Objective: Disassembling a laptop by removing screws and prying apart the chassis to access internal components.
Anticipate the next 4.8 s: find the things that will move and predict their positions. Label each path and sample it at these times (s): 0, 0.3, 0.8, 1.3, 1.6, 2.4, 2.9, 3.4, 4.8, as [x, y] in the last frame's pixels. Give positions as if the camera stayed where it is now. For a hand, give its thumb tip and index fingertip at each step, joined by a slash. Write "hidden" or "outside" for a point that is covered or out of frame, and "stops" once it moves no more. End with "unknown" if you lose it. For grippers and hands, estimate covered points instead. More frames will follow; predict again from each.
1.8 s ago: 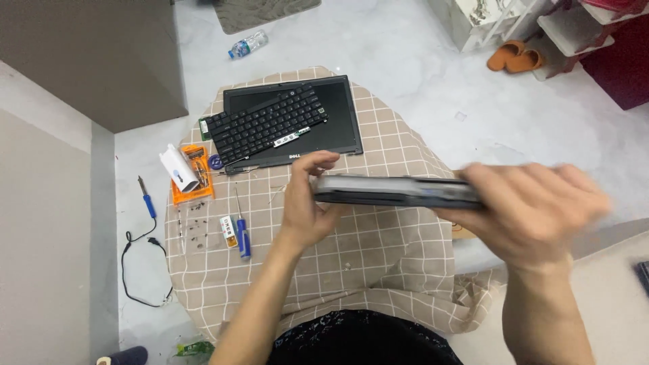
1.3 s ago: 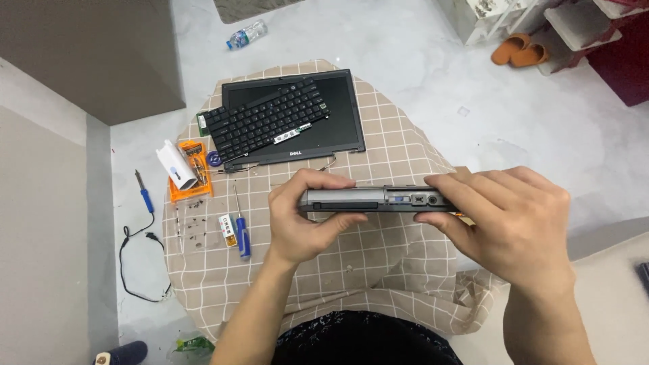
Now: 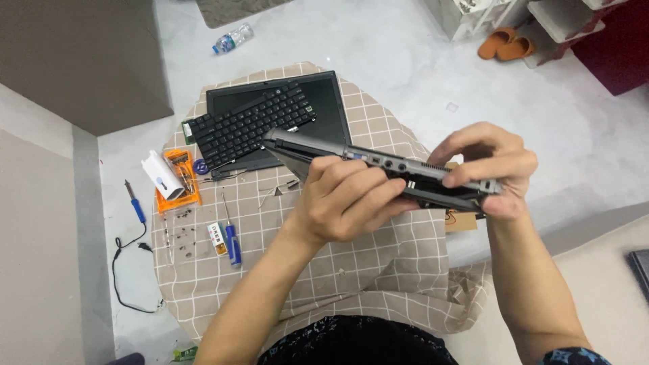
gray laptop base with motherboard: [390, 164] [394, 161] [385, 160] [374, 166] [383, 147] [387, 179] [402, 172] [393, 180] [432, 113]
black laptop palmrest cover: [396, 197] [394, 207] [376, 185] [366, 195] [380, 206] [373, 214] [394, 214] [355, 273] [355, 273]
small black plastic slot blank: hidden hidden hidden hidden hidden hidden hidden [274, 182] [201, 220]
left hand: [413, 191]/[402, 181] [424, 205]/[386, 191] [332, 166]/[312, 140] [300, 177]/[272, 169] [282, 185]/[254, 176] [272, 160]/[275, 155] [258, 207]/[251, 196] [262, 177]/[266, 168] [228, 171]/[239, 168]
right hand: [487, 206]/[448, 180] [478, 186]/[451, 170] [434, 192]/[439, 163] [435, 174]/[440, 156] [455, 154]/[463, 141] [442, 133]/[444, 123] [484, 186]/[495, 155] [475, 173]/[483, 144] [548, 95]/[547, 84]

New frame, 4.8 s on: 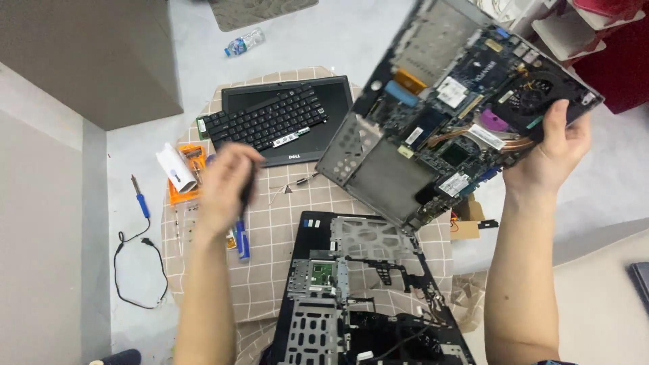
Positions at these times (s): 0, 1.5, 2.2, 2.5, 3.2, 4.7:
gray laptop base with motherboard: [446, 117] [433, 153] [443, 146] [457, 142] [457, 134] [464, 167]
black laptop palmrest cover: [365, 294] [365, 294] [365, 294] [365, 294] [365, 294] [248, 269]
small black plastic slot blank: [248, 186] [183, 164] [207, 164] stops
left hand: [249, 160]/[259, 158] [180, 174]/[165, 172] [195, 168]/[171, 162] [189, 150]/[182, 136] [321, 308]/[336, 312] [96, 239]/[80, 212]
right hand: [560, 103]/[559, 93] [536, 144]/[541, 118] [550, 130]/[562, 108] [578, 132]/[585, 96] [593, 116]/[572, 93] [594, 137]/[579, 124]

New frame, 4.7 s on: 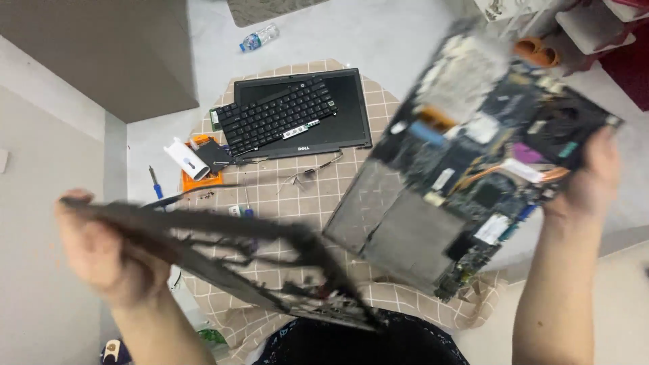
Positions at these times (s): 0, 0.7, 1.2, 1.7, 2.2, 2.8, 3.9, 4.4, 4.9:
gray laptop base with motherboard: [467, 162] [388, 185] [397, 191] [377, 200] [356, 221] [353, 224] [346, 210] [338, 184] [339, 183]
black laptop palmrest cover: [243, 259] [361, 249] [286, 292] [332, 291] [333, 280] [349, 270] [333, 255] [338, 240] [330, 235]
left hand: [98, 227]/[83, 202] [263, 211]/[258, 185] [204, 253]/[204, 210] [242, 223]/[254, 220] [246, 237]/[247, 222] [291, 228]/[289, 221] [267, 211]/[283, 206] [291, 202]/[290, 170] [293, 169]/[288, 156]
right hand: [601, 131]/[585, 118] [473, 156]/[460, 134] [489, 155]/[485, 119] [432, 209]/[401, 177] [411, 307]/[391, 316] [422, 294]/[407, 294] [374, 332]/[369, 257] [376, 270]/[364, 218] [353, 277]/[359, 207]

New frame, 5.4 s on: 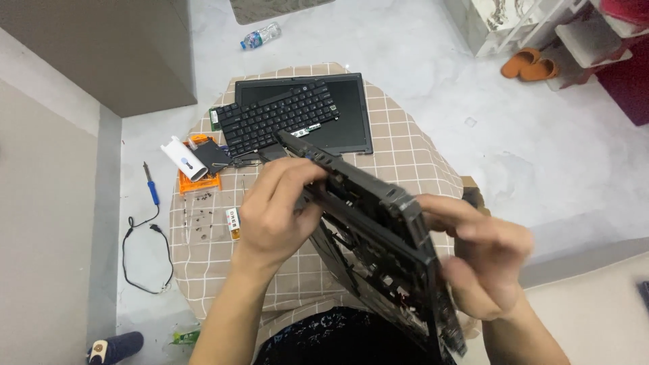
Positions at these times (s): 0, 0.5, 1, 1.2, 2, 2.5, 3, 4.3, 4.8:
gray laptop base with motherboard: [370, 203] [376, 203] [383, 218] [385, 221] [419, 199] [370, 164] [371, 172] [361, 179] [375, 193]
black laptop palmrest cover: [365, 259] [365, 262] [361, 266] [361, 269] [357, 228] [354, 180] [354, 188] [345, 190] [360, 206]
left hand: [313, 189]/[320, 169] [316, 186]/[308, 180] [310, 188]/[308, 178] [312, 189]/[303, 183] [288, 171]/[285, 154] [279, 130]/[279, 115] [280, 138]/[275, 121] [271, 141]/[267, 128] [299, 155]/[291, 148]
right hand: [436, 258]/[468, 228] [433, 275]/[422, 206] [446, 292]/[446, 235] [447, 293]/[435, 236] [405, 163]/[327, 135] [330, 72]/[315, 73] [326, 86]/[321, 80] [324, 118]/[309, 78] [381, 158]/[348, 117]

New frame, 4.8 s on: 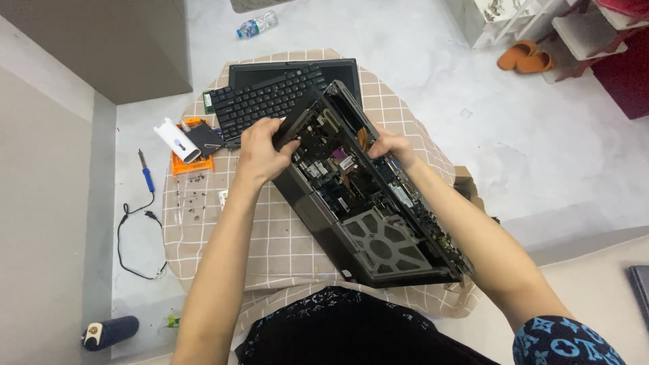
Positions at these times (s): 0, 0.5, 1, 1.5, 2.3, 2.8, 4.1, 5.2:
gray laptop base with motherboard: [370, 182] [372, 186] [374, 191] [377, 192] [389, 193] [418, 176] [380, 171] [344, 180]
black laptop palmrest cover: [355, 196] [357, 199] [359, 204] [362, 204] [368, 213] [397, 196] [366, 185] [344, 192]
left hand: [294, 144]/[286, 137] [291, 149]/[287, 138] [294, 154]/[279, 131] [294, 156]/[279, 132] [288, 155]/[272, 130] [290, 135]/[270, 95] [299, 110]/[298, 62] [259, 175]/[266, 177]
right hand: [376, 147]/[344, 107] [367, 152]/[339, 103] [370, 157]/[344, 110] [378, 152]/[354, 110] [385, 176]/[340, 100] [436, 154]/[384, 58] [436, 101]/[359, 48] [433, 150]/[428, 146]

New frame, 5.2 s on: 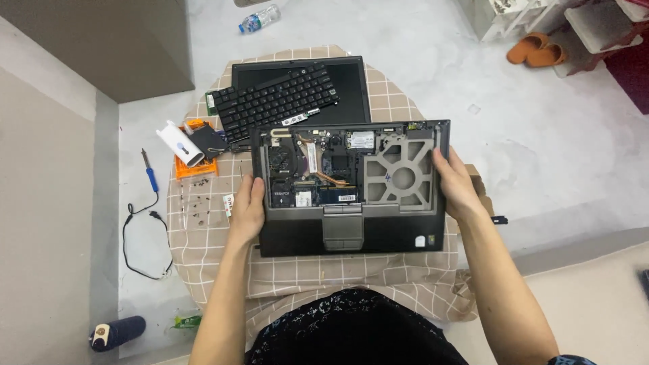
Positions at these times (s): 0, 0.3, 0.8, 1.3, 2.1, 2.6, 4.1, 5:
gray laptop base with motherboard: [348, 180] [358, 168] [361, 164] [362, 164] [381, 143] [373, 134] [351, 185] [336, 170]
black laptop palmrest cover: [348, 193] [355, 189] [360, 186] [363, 178] [375, 158] [369, 150] [352, 202] [338, 184]
left hand: [260, 177]/[268, 178] [246, 192]/[258, 170] [253, 181]/[275, 165] [275, 220]/[272, 207] [293, 204]/[271, 187] [276, 202]/[252, 193] [251, 216]/[255, 191] [278, 184]/[254, 170]
right hand: [439, 148]/[433, 144] [475, 165]/[464, 160] [466, 158]/[450, 166] [458, 147]/[454, 150] [475, 159]/[457, 163] [482, 151]/[461, 152] [405, 184]/[414, 151] [405, 185]/[421, 169]

